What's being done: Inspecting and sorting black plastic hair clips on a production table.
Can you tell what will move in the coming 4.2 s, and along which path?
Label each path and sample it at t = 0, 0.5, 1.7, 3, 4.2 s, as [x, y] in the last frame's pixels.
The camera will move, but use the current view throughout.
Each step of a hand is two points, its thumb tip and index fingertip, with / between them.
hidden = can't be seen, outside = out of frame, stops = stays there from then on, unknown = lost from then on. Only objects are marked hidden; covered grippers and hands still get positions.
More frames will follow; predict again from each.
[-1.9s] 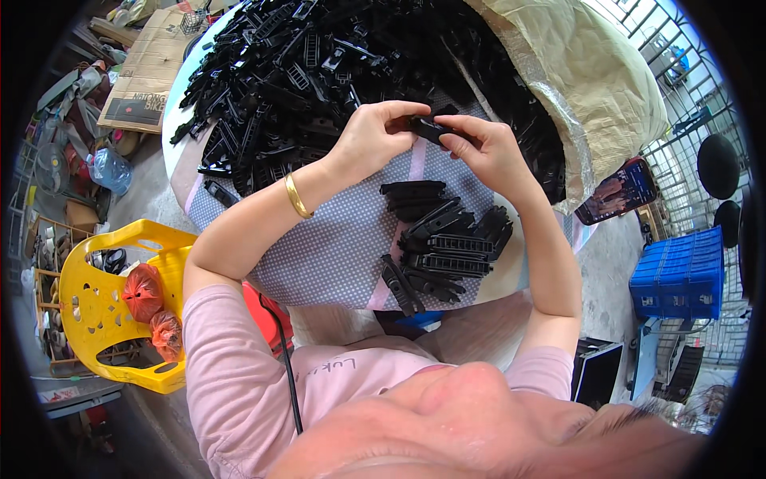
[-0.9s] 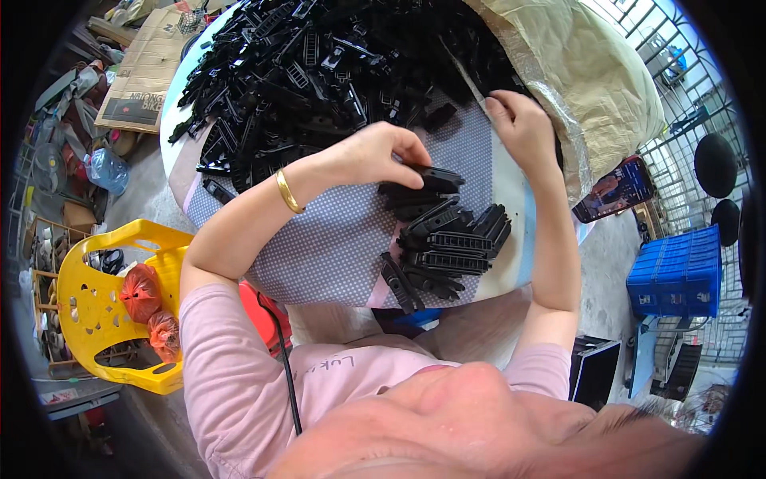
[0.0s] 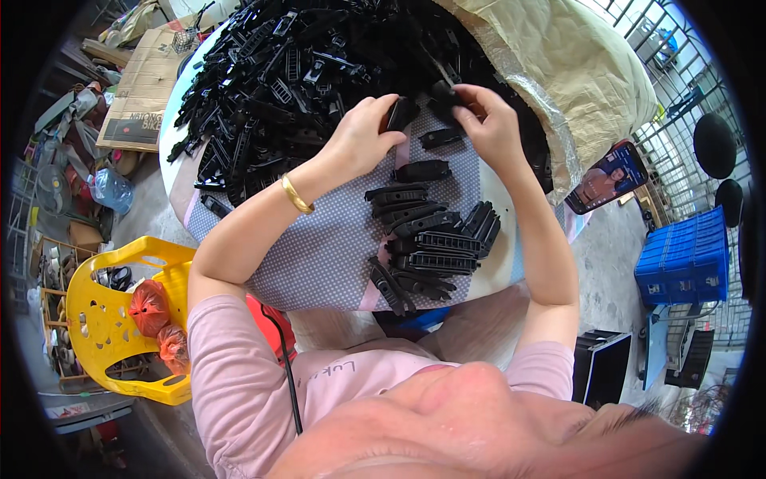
black plastic hair clip: [399, 115] [406, 123] [431, 238] hidden hidden
black plastic hair clip cover: [450, 96] [412, 127] hidden hidden hidden
black plastic hair clip: [442, 138] hidden [440, 142] [420, 123] [417, 127]
left hand: [396, 135]/[398, 102] [402, 134]/[401, 106] [412, 141]/[407, 133] [413, 138]/[413, 102] [412, 144]/[417, 118]
right hand: [457, 109]/[454, 91] [418, 134]/[412, 117] [444, 151]/[442, 133] [430, 123]/[434, 121] [435, 148]/[433, 116]

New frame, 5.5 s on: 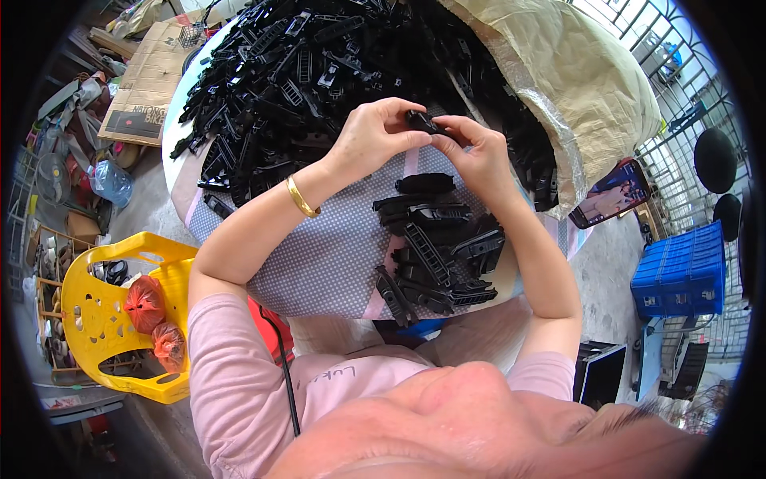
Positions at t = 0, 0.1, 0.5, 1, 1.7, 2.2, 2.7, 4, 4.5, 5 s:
black plastic hair clip: [429, 125] [428, 126] [430, 132] [490, 191] stops
black plastic hair clip: hidden hidden hidden hidden [412, 114] [420, 132] [429, 140] [436, 240] stops
black plastic hair clip cover: hidden hidden hidden hidden [474, 114] [433, 133] [431, 140] hidden hidden hidden
left hand: [423, 136]/[423, 112] [421, 137]/[422, 115] [423, 136]/[425, 118] [433, 189]/[429, 187] [405, 130]/[399, 118] [411, 145]/[424, 125] [411, 147]/[428, 120] [419, 142]/[417, 87] [422, 144]/[412, 97] [434, 132]/[418, 112]
right hand: [432, 141]/[436, 122] [430, 143]/[437, 121] [428, 161]/[434, 130] [510, 143]/[507, 130] [481, 130]/[477, 117] [453, 146]/[436, 120] [435, 163]/[438, 129] [501, 113]/[503, 93] [448, 114]/[449, 113] [440, 119]/[455, 120]

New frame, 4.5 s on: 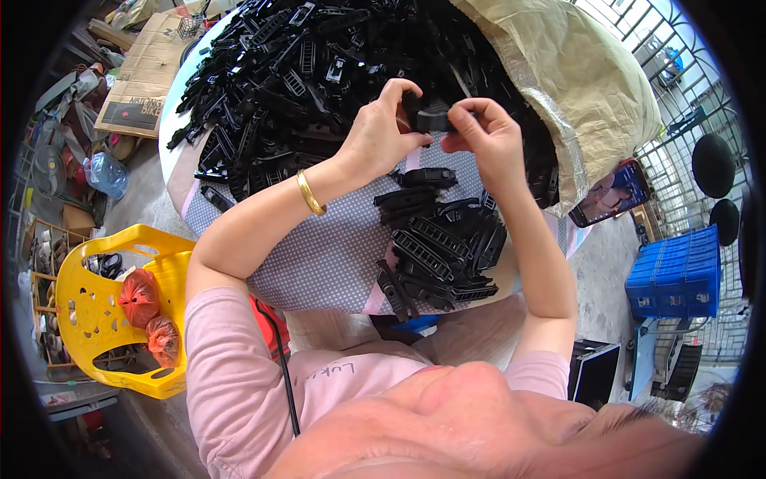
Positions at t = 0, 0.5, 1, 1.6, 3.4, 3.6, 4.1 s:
black plastic hair clip: [413, 113] [434, 114] [438, 127] [447, 219] [399, 264] stops
black plastic hair clip: hidden hidden hidden hidden [435, 139] [435, 139] [464, 221]
left hand: [424, 138]/[416, 90] [439, 126]/[422, 105] [429, 133]/[426, 112] [430, 220]/[445, 199] [422, 152]/[434, 121] [420, 153]/[430, 125] [399, 117]/[398, 103]
right hand: [453, 108]/[453, 108] [445, 113]/[459, 115] [433, 154]/[441, 117] [518, 113]/[509, 97] [435, 159]/[445, 124] [441, 151]/[446, 125] [519, 125]/[521, 121]

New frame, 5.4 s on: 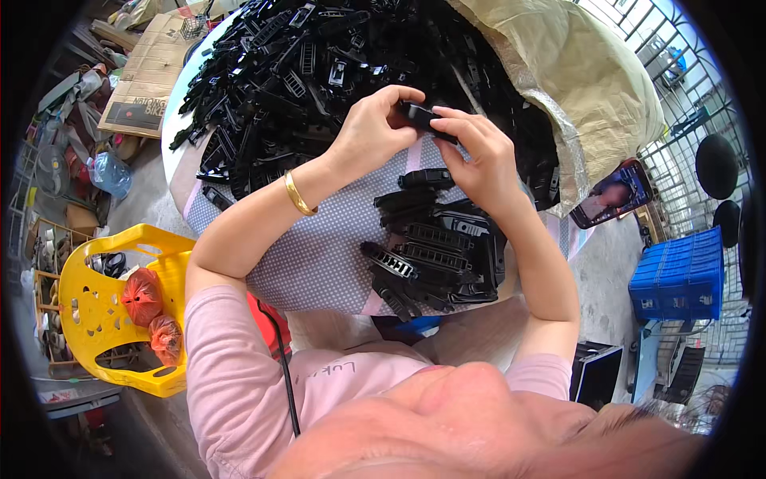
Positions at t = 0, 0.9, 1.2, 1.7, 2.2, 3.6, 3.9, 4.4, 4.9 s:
black plastic hair clip: [429, 121] [430, 124] [514, 275] stops
black plastic hair clip: hidden hidden [471, 140] [447, 118] [426, 135] [444, 185] stops
black plastic hair clip base: hidden hidden hidden [442, 94] [419, 132] hidden hidden hidden hidden
black plastic hair clip: hidden hidden hidden hidden hidden [497, 112] [457, 111] [432, 116] [435, 127]
black plastic hair clip base: hidden hidden hidden hidden hidden hidden [412, 107] [422, 115] [431, 127]
left hand: [420, 134]/[418, 103] [435, 145]/[439, 121] [428, 179]/[439, 171] [427, 98]/[434, 84] [422, 107]/[420, 124] [374, 139]/[387, 129] [404, 121]/[416, 107] [420, 127]/[426, 102] [422, 138]/[432, 112]
right hand: [440, 142]/[437, 119] [461, 132]/[452, 114] [476, 150]/[473, 128] [455, 129]/[450, 114] [439, 139]/[437, 120] [489, 119]/[495, 89] [469, 121]/[467, 91] [443, 136]/[446, 102] [437, 152]/[442, 118]

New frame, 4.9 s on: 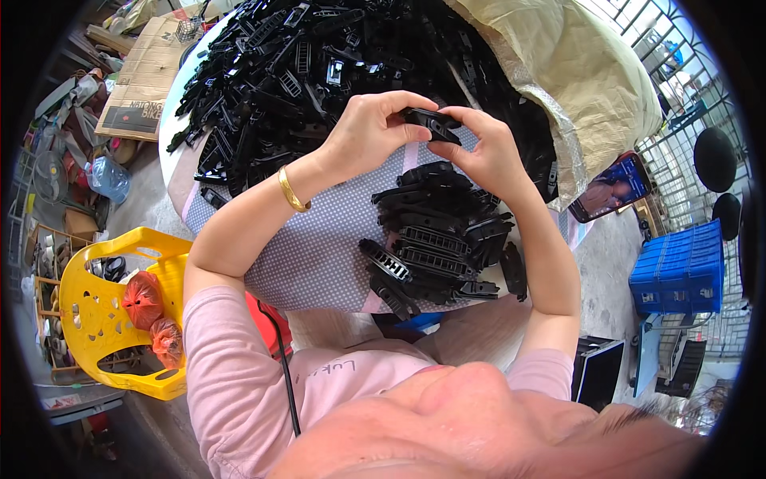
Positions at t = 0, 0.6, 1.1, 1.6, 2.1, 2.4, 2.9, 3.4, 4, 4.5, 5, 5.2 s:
black plastic hair clip: [432, 123] [437, 179] [437, 179] [437, 179] hidden hidden hidden hidden hidden hidden hidden hidden
black plastic hair clip: hidden hidden [480, 108] [440, 121] [422, 125] [427, 133] [430, 141] [449, 218] stops
black plastic hair clip base: hidden hidden [401, 128] [404, 115] [415, 125] [424, 133] [427, 140] hidden hidden hidden hidden hidden
left hand: [420, 135]/[429, 109] [419, 159]/[426, 155] [392, 120]/[400, 112] [416, 135]/[424, 114] [408, 138]/[422, 107] [418, 147]/[432, 111] [422, 159]/[431, 133] [370, 87]/[382, 65] [418, 84]/[426, 90] [406, 89]/[429, 83] [426, 120]/[432, 93] [424, 123]/[438, 95]
right hand: [435, 149]/[439, 114] [498, 120]/[511, 103] [477, 110]/[483, 84] [447, 136]/[445, 112] [442, 142]/[432, 121] [434, 150]/[436, 115] [448, 156]/[443, 135] [476, 99]/[479, 84] [439, 122]/[447, 105] [444, 116]/[451, 107] [437, 119]/[456, 96] [436, 138]/[447, 103]

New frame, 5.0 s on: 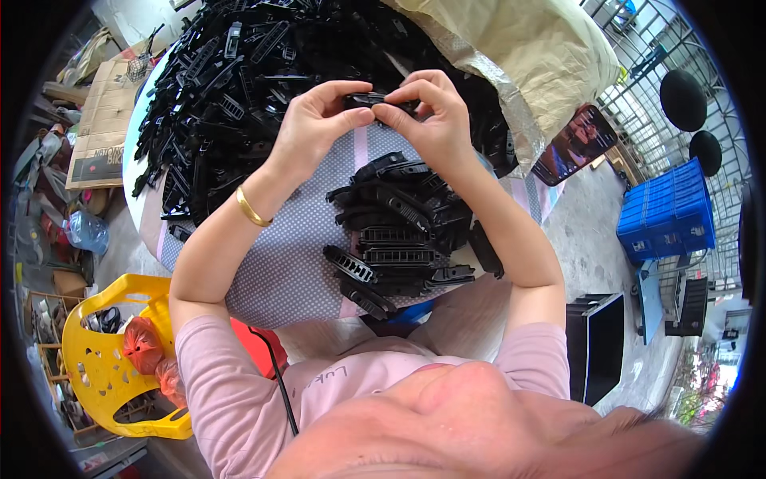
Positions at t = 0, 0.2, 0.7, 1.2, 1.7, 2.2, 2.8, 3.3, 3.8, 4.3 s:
black plastic hair clip: [378, 102] [382, 109] [386, 122] [396, 236] stops
black plastic hair clip: hidden hidden hidden [389, 111] [389, 123] [391, 103] [364, 122] [380, 118] [384, 125] hidden
black plastic hair clip base: hidden hidden hidden hidden hidden [333, 69] [357, 125] [377, 119] [381, 126] hidden
left hand: [369, 115]/[372, 86] [368, 118]/[378, 87] [381, 137]/[390, 110] [322, 102]/[335, 85] [308, 97]/[315, 90] [342, 75]/[342, 65] [363, 78]/[371, 109] [371, 132]/[380, 104] [382, 147]/[393, 123] [361, 140]/[377, 125]
right hand: [380, 111]/[396, 85] [382, 130]/[389, 93] [407, 95]/[393, 92] [389, 119]/[391, 102] [390, 134]/[392, 115] [389, 117]/[388, 93] [383, 132]/[368, 106] [384, 141]/[379, 97] [414, 107]/[399, 89] [423, 107]/[412, 92]

